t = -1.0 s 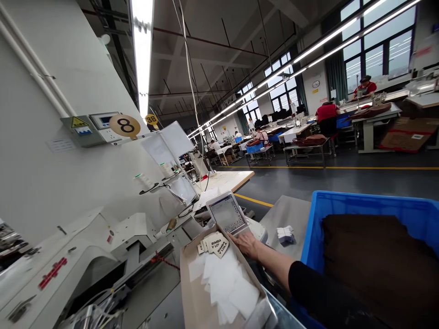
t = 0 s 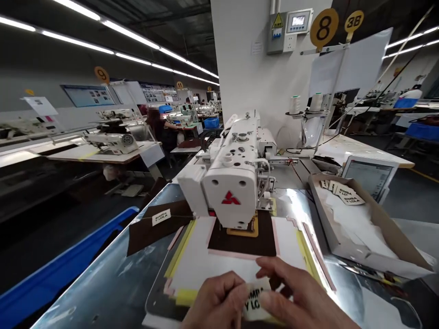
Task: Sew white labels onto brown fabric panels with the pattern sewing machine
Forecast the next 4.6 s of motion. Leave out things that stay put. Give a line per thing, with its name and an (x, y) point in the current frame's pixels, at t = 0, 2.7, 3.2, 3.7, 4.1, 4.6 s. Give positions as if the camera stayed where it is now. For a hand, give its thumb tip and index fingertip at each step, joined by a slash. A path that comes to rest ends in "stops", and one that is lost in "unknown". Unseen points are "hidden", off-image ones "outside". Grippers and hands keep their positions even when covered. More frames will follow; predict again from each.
white BIMBA Y LOLA label: (256, 300) (244, 322) (252, 272) (258, 261) (257, 248) (250, 238)
right hand: (253, 296)/(250, 287) (256, 322)/outside (258, 271)/(266, 287) (262, 256)/(273, 273) (260, 242)/(263, 253) (257, 231)/(254, 236)

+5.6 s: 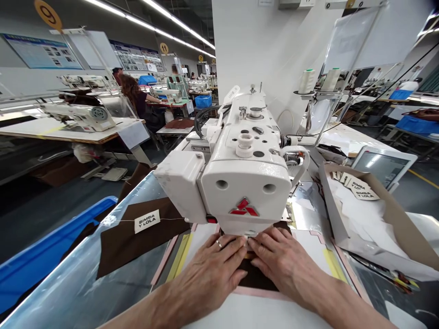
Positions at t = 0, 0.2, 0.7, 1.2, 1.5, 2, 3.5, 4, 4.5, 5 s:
left hand: (244, 272)/(250, 252) (232, 271)/(245, 249) (244, 280)/(252, 254) (247, 275)/(253, 254) (245, 277)/(252, 250) (237, 275)/(245, 252) (230, 269)/(239, 252) (226, 266)/(238, 248) (246, 281)/(251, 254) (238, 275)/(248, 251)
right hand: (255, 258)/(248, 246) (253, 261)/(247, 245) (252, 267)/(247, 251) stops

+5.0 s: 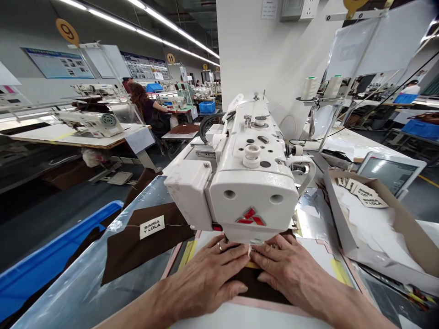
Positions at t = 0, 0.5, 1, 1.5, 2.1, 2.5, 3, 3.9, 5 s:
left hand: (243, 284)/(253, 260) (227, 275)/(237, 248) (227, 274)/(236, 247) (229, 255)/(223, 256) (227, 259)/(230, 248) (203, 274)/(213, 250) (225, 270)/(232, 255) (242, 279)/(251, 254) (232, 283)/(251, 255)
right hand: (259, 276)/(249, 258) (259, 272)/(248, 257) (261, 269)/(249, 259) (262, 252)/(258, 253) (263, 254)/(254, 250) (262, 275)/(252, 256) (250, 286)/(244, 262) (252, 290)/(246, 260) (287, 286)/(279, 259)

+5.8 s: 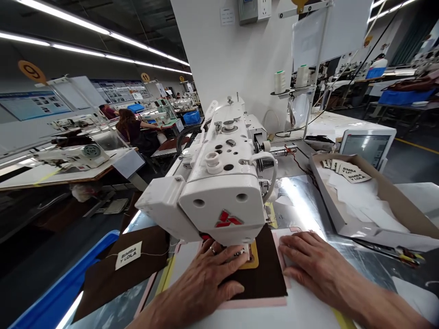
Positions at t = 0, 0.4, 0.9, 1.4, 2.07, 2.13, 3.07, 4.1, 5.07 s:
brown fabric panel: (251, 271) (251, 271) (251, 271) (251, 271) (251, 271) (251, 271) outside (221, 321) (221, 319)
white BIMBA Y LOLA label: (241, 253) (241, 253) (241, 253) (241, 253) (241, 253) (241, 253) outside outside (221, 325)
left hand: (232, 284)/(249, 257) (238, 271)/(243, 244) (237, 274)/(241, 242) (210, 292)/(215, 262) (221, 292)/(228, 270) (221, 286)/(228, 270) outside outside outside
right hand: (285, 267)/(277, 253) (288, 264)/(279, 247) (290, 262)/(282, 248) (295, 275)/(280, 265) (301, 295)/(291, 274) (297, 286)/(289, 272) outside outside outside

